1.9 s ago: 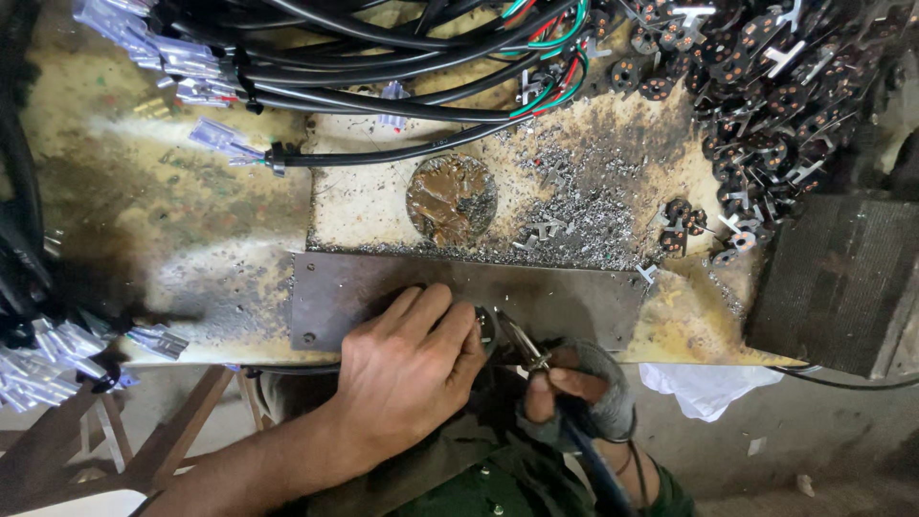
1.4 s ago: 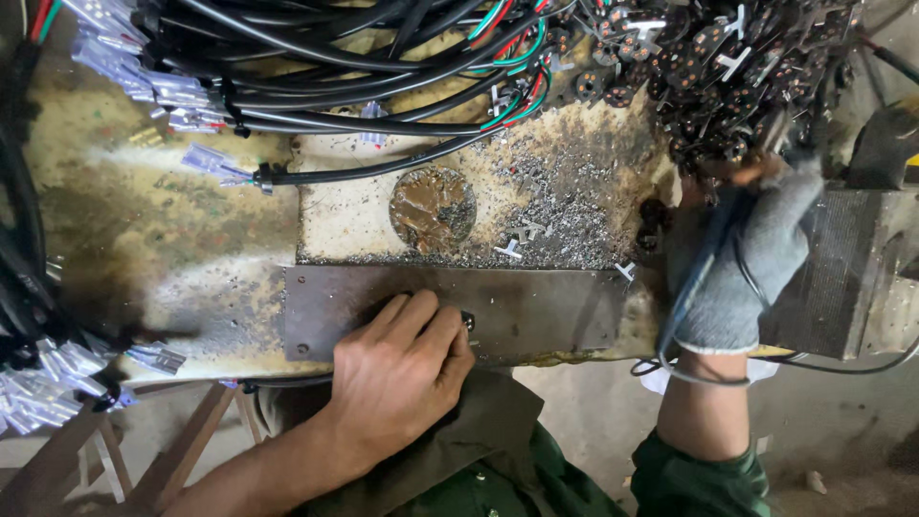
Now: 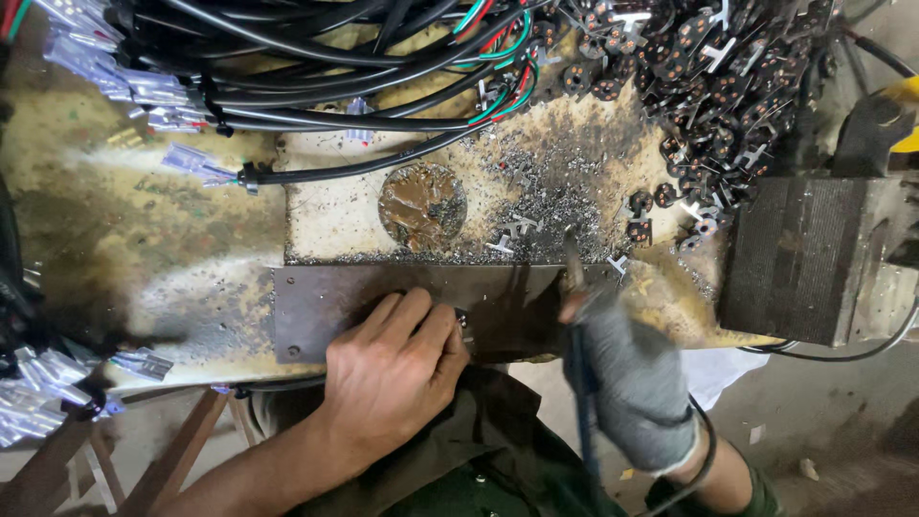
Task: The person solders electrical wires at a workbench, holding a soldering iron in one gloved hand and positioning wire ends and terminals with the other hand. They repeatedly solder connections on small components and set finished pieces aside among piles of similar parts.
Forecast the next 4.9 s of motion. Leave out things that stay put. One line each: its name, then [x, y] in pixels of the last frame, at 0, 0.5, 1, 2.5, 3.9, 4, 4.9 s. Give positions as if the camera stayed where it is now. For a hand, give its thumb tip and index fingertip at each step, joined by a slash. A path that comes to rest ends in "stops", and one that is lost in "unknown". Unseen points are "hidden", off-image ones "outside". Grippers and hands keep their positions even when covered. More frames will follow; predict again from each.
blue-handled soldering iron: [580, 366] [561, 351] [547, 354] [547, 370] [582, 361] [581, 359] [567, 354]
black cable with red and green wires: [299, 382] [309, 381] [315, 383] outside stops
black cable with red and green wires: hidden hidden hidden [386, 353] [423, 369] [430, 370] [382, 305]
round black socket with metal tab: [461, 320] [469, 315] [460, 313] hidden outside outside hidden
round black socket with metal tab: [499, 327] [498, 303] [490, 302] [469, 313] stops
left hand: [454, 334]/[440, 339] [464, 329]/[451, 333] [464, 334]/[449, 330] [385, 379]/[398, 373] [479, 340]/[473, 323] [481, 347]/[480, 323] [413, 273]/[410, 263]
right hand: [573, 312]/[577, 299] [491, 321]/[551, 301] [486, 317]/[527, 307] [483, 345]/[534, 317] [508, 326]/[569, 310] [509, 323]/[566, 306] [497, 325]/[555, 311]

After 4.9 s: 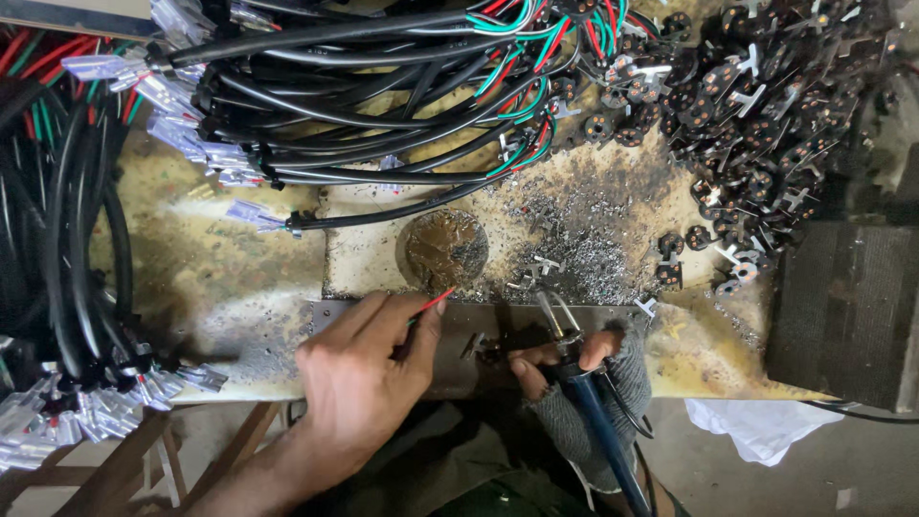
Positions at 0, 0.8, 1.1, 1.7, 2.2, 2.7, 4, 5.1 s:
blue-handled soldering iron: [584, 398] [566, 421] [588, 435] [568, 449] [560, 454] [571, 456] [580, 446] [550, 451]
black cable with red and green wires: [401, 342] [435, 390] [437, 386] [337, 404] [330, 412] stops
left hand: [430, 313]/[427, 304] [477, 372]/[478, 359] [478, 368]/[474, 357] [478, 371]/[467, 357] [474, 367]/[460, 361] stops
right hand: [517, 362]/[573, 353] [532, 399]/[573, 370] [559, 398]/[582, 390] [546, 416]/[549, 434] [553, 422]/[561, 420] [563, 405]/[561, 422] [556, 410]/[567, 401] [510, 417]/[514, 403]

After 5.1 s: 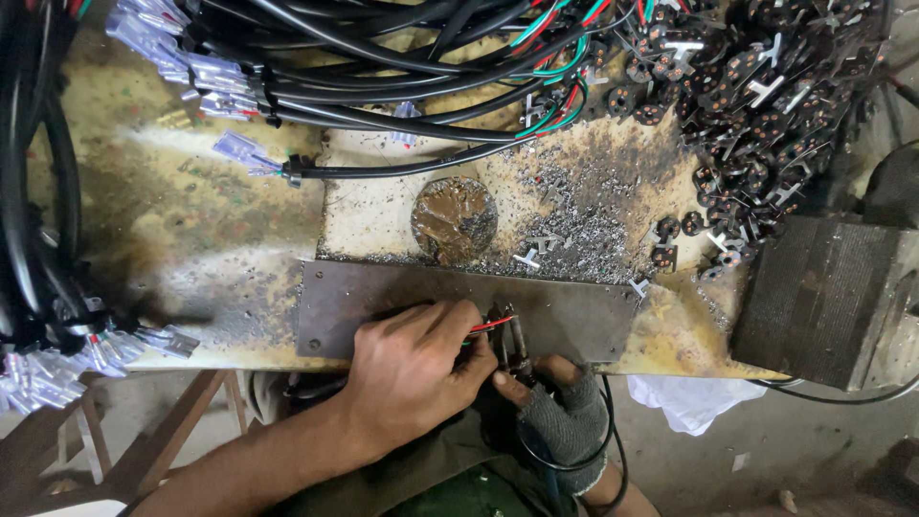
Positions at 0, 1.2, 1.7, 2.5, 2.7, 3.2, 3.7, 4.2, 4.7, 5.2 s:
blue-handled soldering iron: [540, 424] [559, 394] [570, 393] [573, 392] [568, 393] [531, 381] [537, 391] [549, 433] [545, 438] [562, 439]
black cable with red and green wires: [324, 388] [325, 388] [328, 380] [310, 367] [308, 370] [335, 411] [305, 377] stops
round black socket with metal tab: [492, 323] [502, 329] [514, 322] [514, 322] [514, 322] [514, 322] [509, 332] [509, 320] [494, 327] [513, 339]
left hand: [485, 340]/[464, 336] [485, 350]/[469, 335] [488, 352]/[487, 340] [457, 278]/[441, 292] [460, 281]/[437, 299] [498, 357]/[496, 347] [455, 360]/[466, 335] [466, 343]/[460, 333] [467, 346]/[453, 338] [466, 352]/[451, 345]
right hand: [500, 390]/[506, 376] [510, 360]/[552, 345] [503, 347]/[545, 339] [516, 363]/[572, 343] [546, 380]/[558, 352] [547, 343]/[529, 345] [526, 334]/[501, 336] [524, 392]/[534, 380] [523, 390]/[532, 392] [543, 375]/[545, 379]

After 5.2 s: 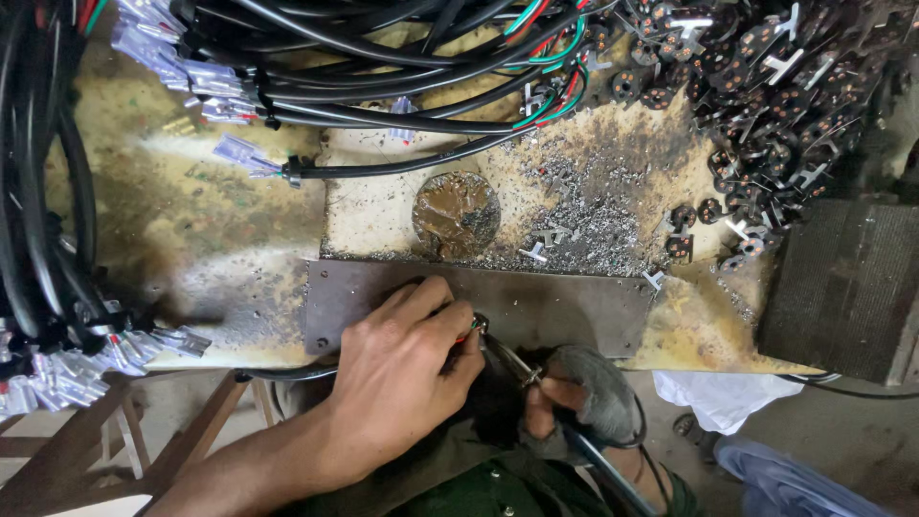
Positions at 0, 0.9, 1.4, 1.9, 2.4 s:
blue-handled soldering iron: [577, 437] [587, 427] [594, 419] [568, 420] [705, 328]
round black socket with metal tab: [478, 325] [482, 342] [491, 341] [483, 356] [444, 402]
right hand: [556, 371]/[559, 375] [543, 382]/[562, 374] [556, 364]/[556, 361] [554, 376]/[570, 357] [686, 248]/[737, 266]

